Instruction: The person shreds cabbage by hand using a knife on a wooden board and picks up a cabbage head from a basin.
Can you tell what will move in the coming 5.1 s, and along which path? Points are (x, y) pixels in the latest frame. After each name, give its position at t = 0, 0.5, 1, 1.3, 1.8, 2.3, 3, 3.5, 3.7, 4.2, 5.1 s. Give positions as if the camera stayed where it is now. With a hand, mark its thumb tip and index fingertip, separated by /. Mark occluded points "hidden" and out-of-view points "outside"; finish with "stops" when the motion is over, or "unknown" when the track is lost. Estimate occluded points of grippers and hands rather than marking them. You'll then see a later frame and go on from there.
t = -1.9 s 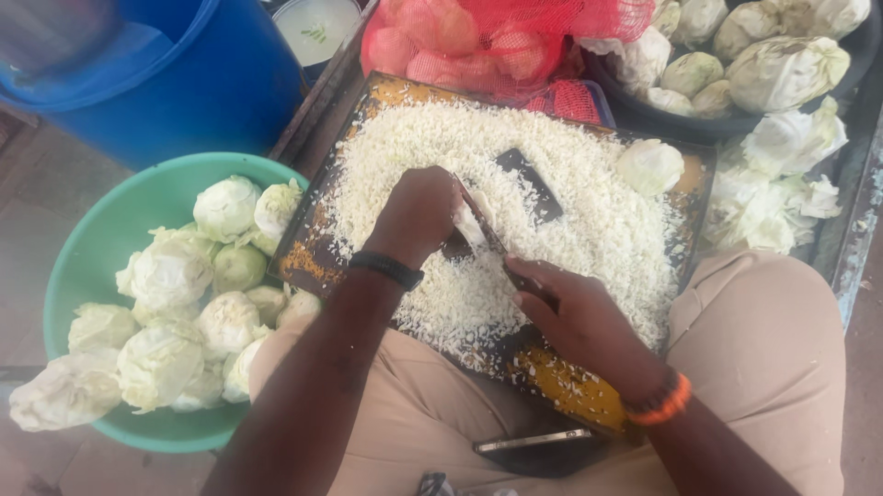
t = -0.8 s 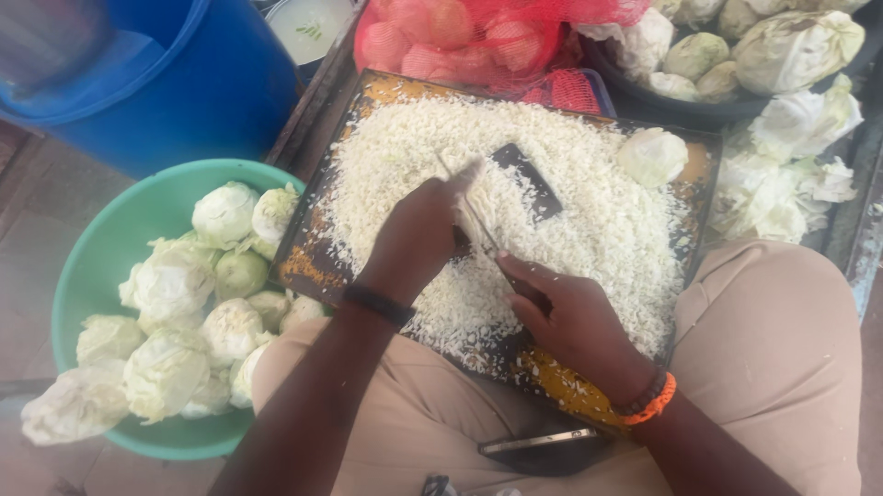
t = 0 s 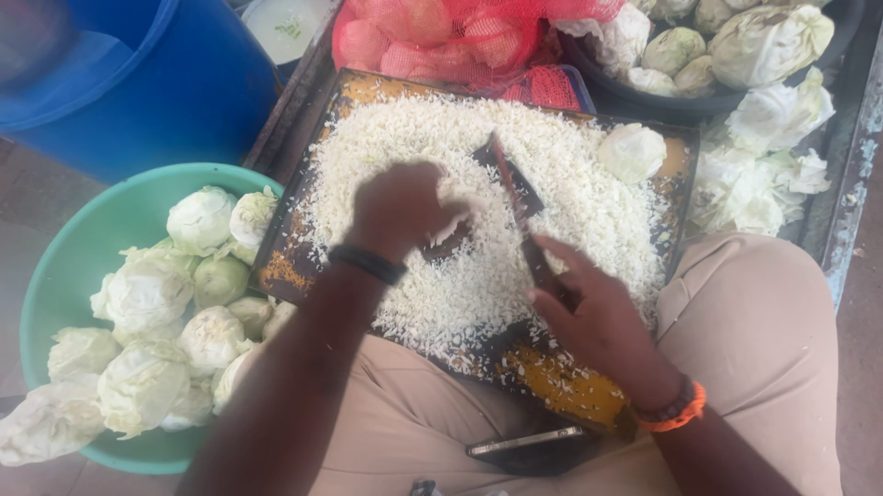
kitchen knife with dark handle: (524, 227) (522, 241) (507, 245) (499, 240) (495, 242) (516, 242) (487, 244) (489, 243) (478, 244) (498, 241) (469, 251)
sliced white cabbage chunk: (450, 196) (458, 204) (480, 199) (480, 203) (472, 212) hidden hidden hidden hidden hidden hidden
left hand: (468, 204)/(439, 180) (469, 172)/(443, 157) (464, 177)/(464, 183) (465, 180)/(465, 184) (455, 196)/(459, 192) (449, 189)/(449, 193) (455, 183)/(456, 189) (455, 187)/(455, 189) (451, 190)/(455, 195) (442, 197)/(435, 197) (450, 187)/(454, 193)
right hand: (533, 295)/(541, 233) (530, 308)/(537, 250) (521, 291)/(512, 246) (513, 290)/(504, 250) (516, 288)/(506, 247) (528, 309)/(531, 254) (509, 288)/(501, 251) (509, 294)/(500, 254) (506, 292)/(496, 255) (518, 305)/(520, 255) (486, 291)/(479, 254)

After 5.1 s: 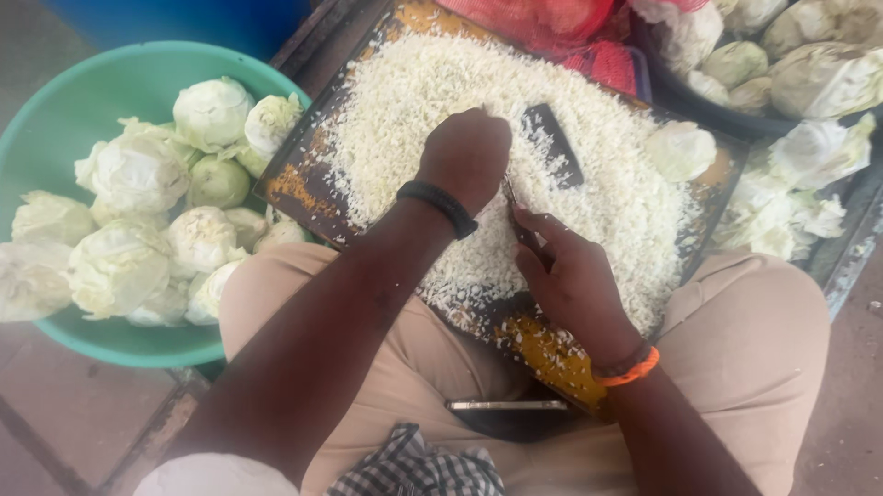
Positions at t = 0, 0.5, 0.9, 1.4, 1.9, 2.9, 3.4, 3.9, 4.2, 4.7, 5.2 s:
left hand: (495, 138)/(496, 146) (487, 141)/(490, 145) (487, 141)/(486, 147) (479, 145)/(482, 147) (484, 146)/(484, 152) (473, 147)/(474, 151) (469, 149)/(469, 155) (465, 150)/(467, 155) (465, 150)/(467, 156) (462, 157)/(462, 165) (452, 161)/(455, 168)
right hand: (522, 252)/(521, 212) (521, 253)/(520, 212) (519, 261)/(519, 217) (525, 265)/(527, 222) (518, 260)/(515, 218) (521, 255)/(517, 210) (517, 270)/(513, 227) (520, 274)/(515, 228) (509, 259)/(506, 217) (510, 268)/(504, 223) (513, 269)/(506, 227)

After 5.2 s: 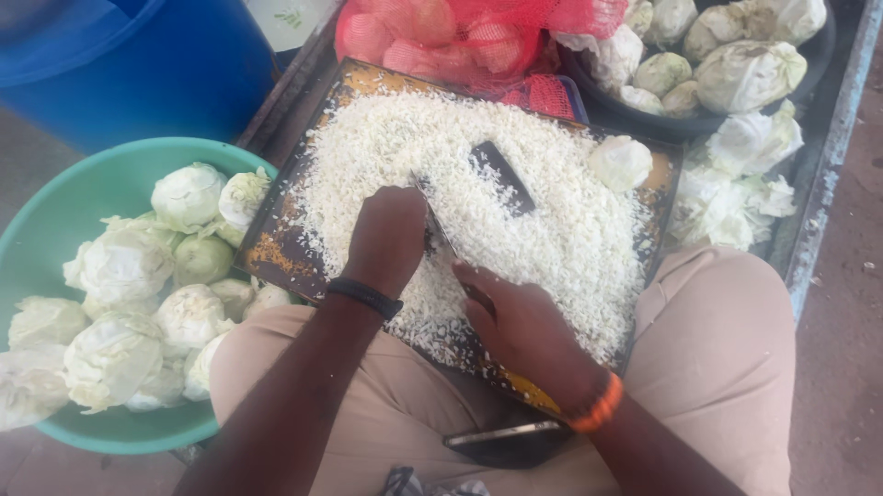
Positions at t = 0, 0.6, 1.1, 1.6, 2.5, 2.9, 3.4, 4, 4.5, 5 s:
kitchen knife with dark handle: (448, 252) (460, 246) (482, 240) (521, 281) (541, 259) (524, 264) (505, 262) (498, 265) (503, 279) (503, 290)
small pale cabbage piece: (621, 163) (621, 163) (621, 163) (621, 163) (467, 189) (454, 205) stops
left hand: (411, 214)/(414, 219) (393, 210)/(407, 204) (368, 218)/(370, 209) (443, 190)/(444, 173) (471, 216)/(465, 162) (456, 225)/(445, 186) (445, 197)/(444, 196) (439, 195)/(441, 191) (444, 209)/(438, 189) (443, 211)/(438, 192)
right hand: (472, 307)/(462, 268) (469, 314)/(467, 265) (493, 295)/(490, 254) (537, 335)/(541, 288) (543, 326)/(554, 271) (531, 333)/(540, 268) (526, 321)/(522, 272) (521, 329)/(516, 281) (528, 339)/(523, 288) (531, 350)/(525, 297)

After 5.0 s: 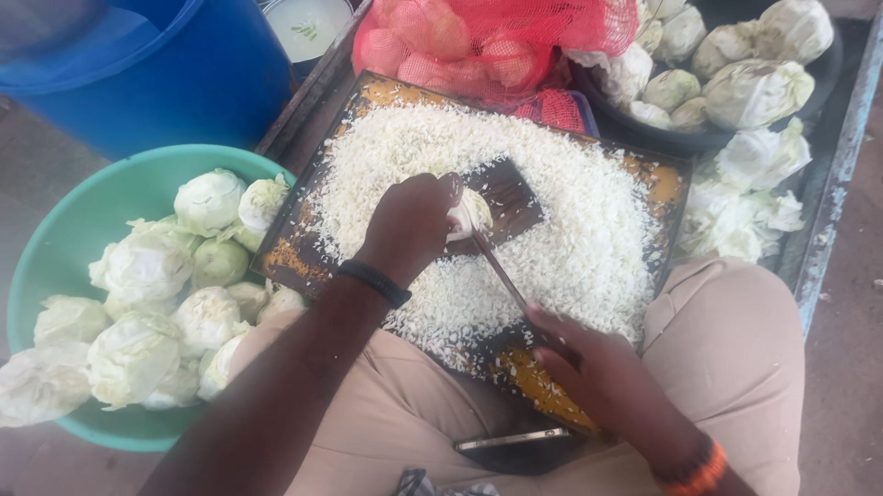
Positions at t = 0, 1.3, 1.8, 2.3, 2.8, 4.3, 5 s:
kitchen knife with dark handle: (513, 292) (502, 265) (497, 266) (494, 268) (490, 269) (510, 260) (527, 249)
left hand: (456, 217)/(452, 198) (446, 217)/(444, 208) (445, 228)/(442, 217) (435, 216)/(438, 213) (433, 216)/(436, 216) (450, 228)/(445, 195) (472, 258)/(466, 166)
right hand: (539, 350)/(533, 299) (530, 325)/(521, 275) (526, 328)/(516, 279) (518, 327)/(506, 278) (520, 332)/(505, 282) (517, 303)/(515, 268) (529, 301)/(540, 257)

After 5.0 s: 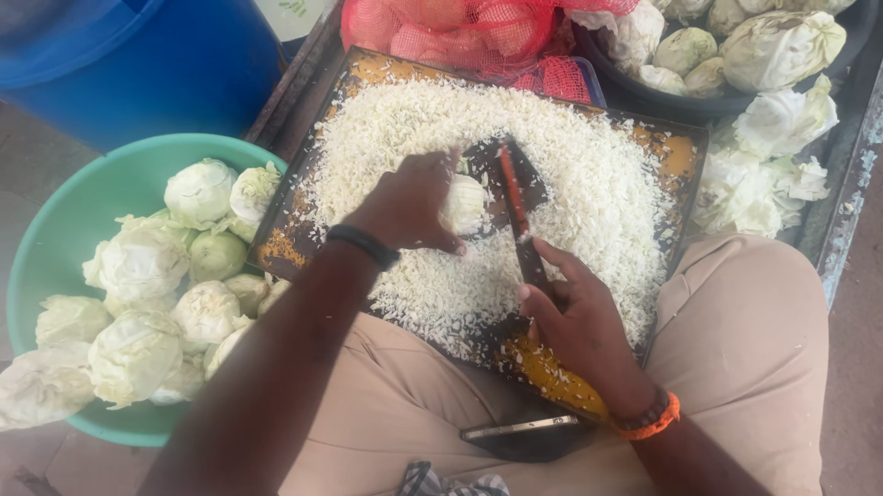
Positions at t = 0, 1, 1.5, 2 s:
kitchen knife with dark handle: (523, 237) (492, 238) stops
left hand: (465, 249)/(454, 150) (462, 180)/(462, 183) (463, 193)/(464, 182) (466, 208)/(457, 182)
right hand: (525, 293)/(537, 245) (505, 290)/(500, 248) stops

